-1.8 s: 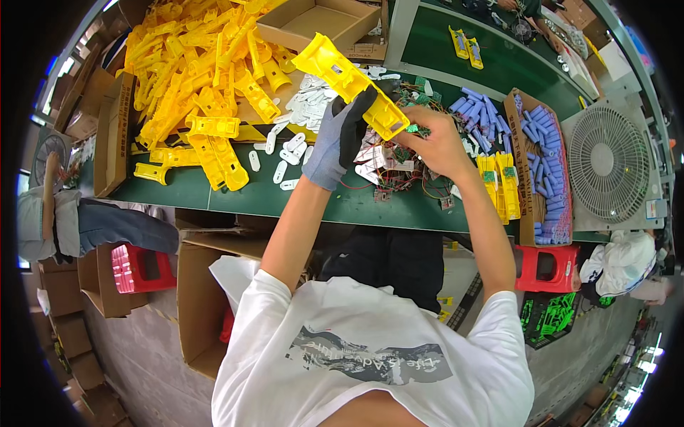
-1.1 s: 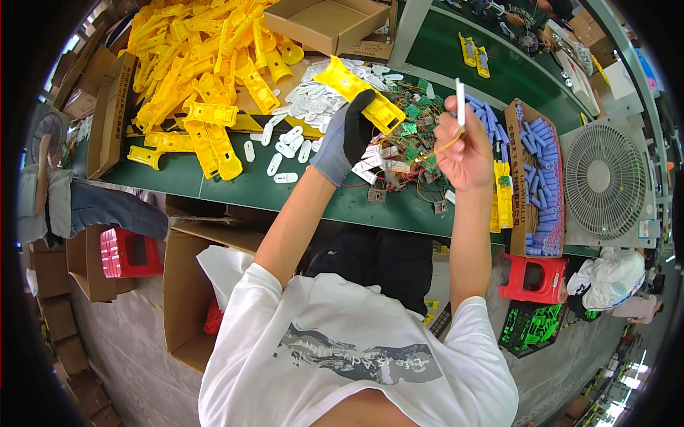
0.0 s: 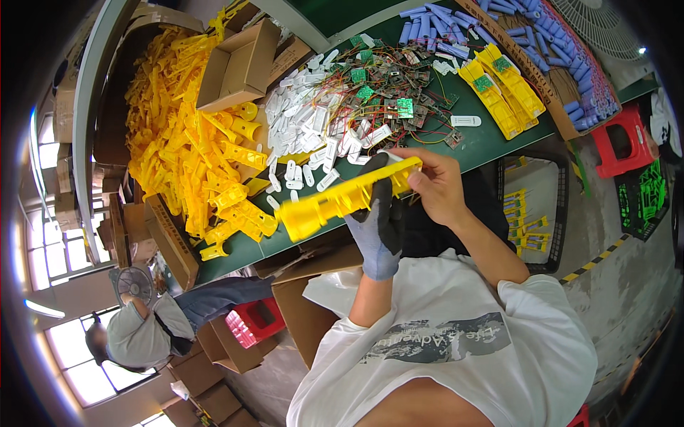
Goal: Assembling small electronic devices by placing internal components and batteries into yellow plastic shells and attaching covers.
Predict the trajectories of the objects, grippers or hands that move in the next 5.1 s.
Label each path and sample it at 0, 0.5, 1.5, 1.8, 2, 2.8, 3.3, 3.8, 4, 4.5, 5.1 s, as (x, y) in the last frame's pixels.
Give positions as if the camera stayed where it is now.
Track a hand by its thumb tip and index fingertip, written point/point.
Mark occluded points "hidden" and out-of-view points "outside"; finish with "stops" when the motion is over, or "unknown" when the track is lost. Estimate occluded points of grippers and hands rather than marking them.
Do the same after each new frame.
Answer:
yellow plastic shell: (348, 196) (343, 204) (307, 173) (315, 155) (320, 163) (362, 166) (402, 194) (413, 197) (420, 201) (424, 198) (422, 205)
green circuit board with wires and white light strip: (411, 197) (419, 220) (435, 203) (448, 212) (452, 201) (459, 212) (426, 201) (443, 196) (424, 190) (428, 183) (418, 188)
left hand: (385, 184)/(370, 161) (387, 189)/(373, 170) (345, 172)/(320, 163) (346, 160)/(337, 155) (349, 171)/(337, 166) (384, 190)/(363, 163) (424, 211)/(402, 184) (403, 202)/(406, 179) (401, 200)/(418, 185) (405, 195)/(418, 178) (413, 194)/(419, 190)
right hand: (402, 173)/(388, 151) (410, 186)/(396, 173) (424, 211)/(423, 204) (440, 226)/(428, 198) (445, 213)/(437, 177) (467, 200)/(456, 213) (424, 192)/(432, 200) (448, 197)/(443, 190) (434, 190)/(430, 180) (437, 186)/(433, 177) (430, 189)/(432, 190)

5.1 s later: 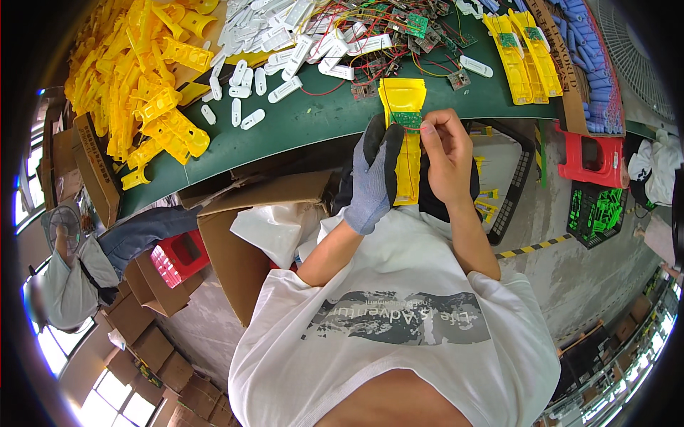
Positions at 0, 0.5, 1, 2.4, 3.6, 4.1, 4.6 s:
yellow plastic shell: (405, 142) (408, 141) (410, 154) (361, 142) (402, 142) (404, 140) (408, 140)
green circuit board with wires and white light strip: (406, 121) (406, 135) (408, 142) (364, 127) (400, 121) (404, 121) (407, 123)
small white oval cover: hidden hidden hidden (398, 72) (432, 127) (434, 132) (435, 135)
left hand: (398, 126)/(405, 123) (397, 145)/(398, 131) (407, 158)/(403, 130) (370, 134)/(326, 93) (395, 120)/(397, 105) (399, 125)/(402, 110) (402, 127)/(405, 113)
right hand: (421, 125)/(421, 127) (422, 136)/(420, 141) (427, 146)/(427, 148) (385, 79)/(386, 71) (433, 130)/(433, 123) (427, 135)/(421, 125) (431, 137)/(421, 131)

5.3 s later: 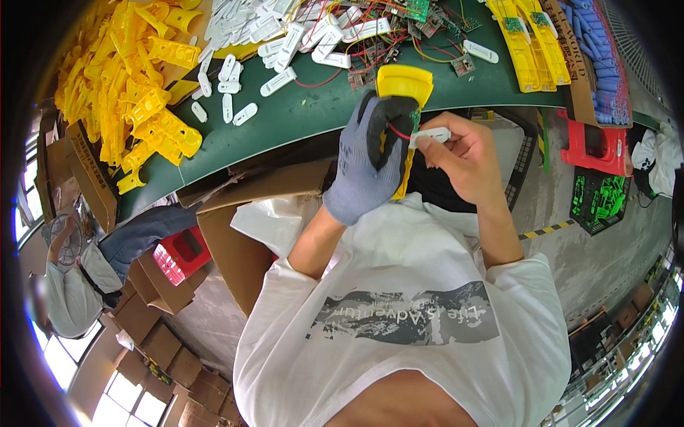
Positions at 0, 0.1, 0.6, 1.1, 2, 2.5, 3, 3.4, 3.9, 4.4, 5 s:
yellow plastic shell: (405, 132) (411, 137) (415, 139) (408, 131) (429, 115) (463, 67) (519, 30) stops
green circuit board with wires and white light strip: (411, 121) (418, 125) (417, 118) (406, 115) (436, 113) (460, 53) (493, 25) (515, 7) stops
small white oval cover: (430, 137) (437, 145) (444, 124) (423, 116) (458, 113) (489, 50) hidden hidden hidden hidden hidden
yellow plastic shell: (147, 106) (147, 106) (147, 106) (147, 106) (147, 106) (147, 106) (147, 106) (147, 106) (132, 106) (373, 71) (420, 116)
green circuit board with wires and white light strip: hidden hidden hidden hidden hidden (384, 98) (398, 128) (398, 130) (403, 164) (438, 113) (443, 130)
left hand: (398, 130)/(406, 107) (407, 137)/(413, 113) (410, 127)/(415, 108) (410, 127)/(403, 100) (431, 125)/(434, 95) (411, 99)/(372, 56) (414, 141)/(425, 109) (219, 104)/(175, 108) (147, 114)/(126, 98) (349, 102)/(399, 70) (379, 129)/(413, 94)
right hand: (421, 142)/(416, 137) (429, 147)/(425, 139) (426, 136)/(425, 131) (419, 136)/(420, 97) (451, 147)/(454, 103) (466, 118)/(482, 72) (481, 65)/(488, 37) (396, 135)/(388, 134) (379, 166)/(370, 163) (436, 119)/(441, 127) (440, 135)/(413, 95)

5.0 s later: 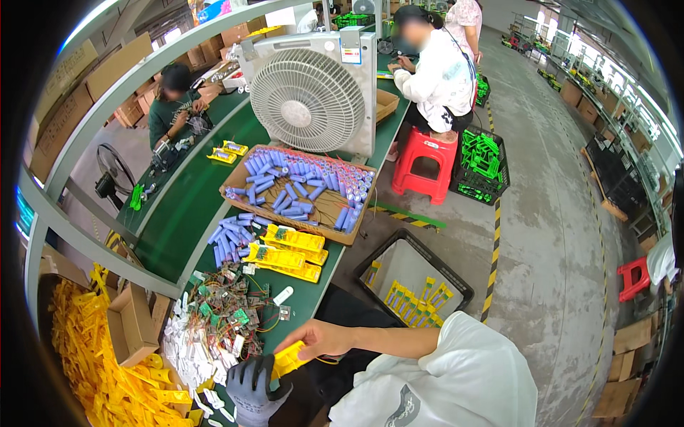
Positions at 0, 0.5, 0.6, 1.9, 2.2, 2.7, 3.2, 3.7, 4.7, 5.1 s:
yellow plastic shell: (280, 364) (261, 332) (253, 320) (212, 369) (210, 374) (218, 386) (218, 398) (216, 371) (283, 364) (276, 369)
green circuit board with wires and white light strip: (305, 352) (315, 353) (304, 348) (312, 352) (308, 354) (305, 337) (306, 344) (308, 352) (293, 361) (288, 358)
left hand: (281, 381)/(267, 360) (245, 364)/(210, 353) (243, 370)/(222, 364) (209, 366)/(207, 351) (213, 371)/(207, 357) (225, 380)/(216, 373) (221, 390)/(209, 383) (227, 364)/(215, 357) (303, 369)/(280, 359) (294, 368)/(274, 362)
right hand: (295, 361)/(276, 355) (292, 339)/(279, 327) (288, 336)/(273, 322) (319, 364)/(300, 347) (315, 365)/(296, 351) (305, 342)/(299, 334) (303, 355)/(294, 342) (315, 358)/(297, 347) (283, 357)/(306, 353) (294, 355)/(294, 354)

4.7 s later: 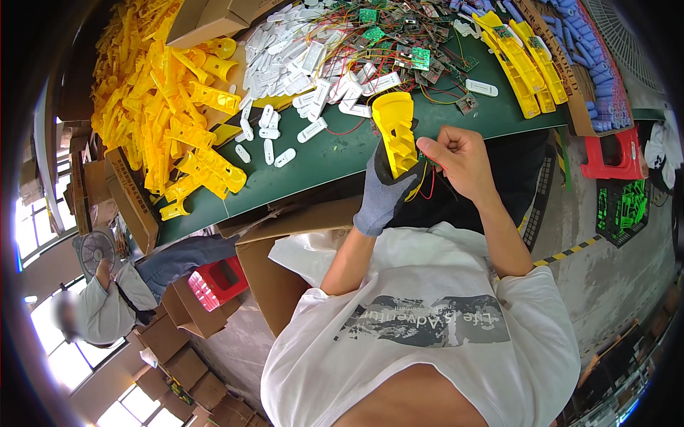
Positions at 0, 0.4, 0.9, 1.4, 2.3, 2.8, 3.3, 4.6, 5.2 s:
yellow plastic shell: (399, 143) (386, 142) (399, 151) (418, 154) (416, 163) (429, 165) (406, 178) (364, 200) (404, 160)
green circuit board with wires and white light strip: (423, 156) (424, 148) (432, 153) (426, 141) (414, 149) (430, 154) (402, 170) (360, 196) (402, 148)
small white oval cover: hidden hidden hidden hidden hidden hidden hidden (360, 156) (420, 155)
left hand: (421, 172)/(404, 137) (413, 161)/(396, 134) (382, 148)/(392, 129) (403, 145)/(422, 135) (409, 162)/(415, 149) (423, 176)/(428, 151) (409, 172)/(410, 167) (360, 198)/(350, 173) (398, 156)/(396, 137)
right hand: (420, 142)/(443, 161) (436, 153)/(434, 151) (441, 160)/(437, 147) (438, 148)/(435, 135) (429, 155)/(429, 160) (444, 160)/(446, 163) (439, 155)/(440, 155) (362, 164)/(355, 147) (420, 160)/(422, 154)

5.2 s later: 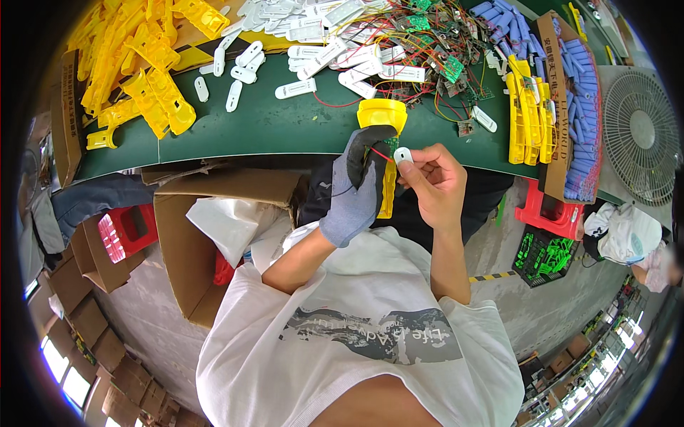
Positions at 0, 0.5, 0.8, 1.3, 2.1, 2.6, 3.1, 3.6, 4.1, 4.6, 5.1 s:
yellow plastic shell: (386, 158) (408, 141) (403, 141) (404, 147) (403, 141) (408, 142) (451, 139) (550, 123) (541, 129) stops
green circuit board with wires and white light strip: (389, 145) (415, 130) (410, 130) (412, 133) (409, 125) (415, 132) (465, 137) (556, 120) (547, 120) stops
small white oval cover: (403, 158) (429, 143) (418, 142) (425, 139) (420, 126) (424, 132) (477, 137) (563, 123) (557, 124) stops
yellow plastic shell: (172, 101) (172, 101) (172, 101) (172, 101) (172, 101) (172, 101) (172, 101) (172, 101) (160, 109) (312, 199) (357, 244)
green circuit board with wires and white light strip: (403, 73) (403, 73) (403, 73) (403, 73) (403, 73) (403, 73) (403, 73) (403, 73) (403, 73) (399, 74) (430, 64)
left hand: (382, 152)/(386, 131) (401, 142)/(408, 116) (398, 140)/(407, 116) (400, 142)/(412, 120) (399, 136)/(406, 117) (403, 144)/(413, 122) (434, 191)/(428, 124) (266, 125)/(248, 97) (179, 127)/(130, 128) (270, 168)/(307, 152) (364, 256)/(371, 238)
right hand: (401, 163)/(405, 158) (418, 149)/(429, 158) (407, 150)/(418, 157) (408, 149)/(422, 122) (412, 139)/(418, 119) (417, 144)/(422, 124) (429, 172)/(468, 123) (545, 133)/(563, 126) (454, 149)/(468, 138) (416, 84)/(417, 66) (435, 75)/(436, 64)

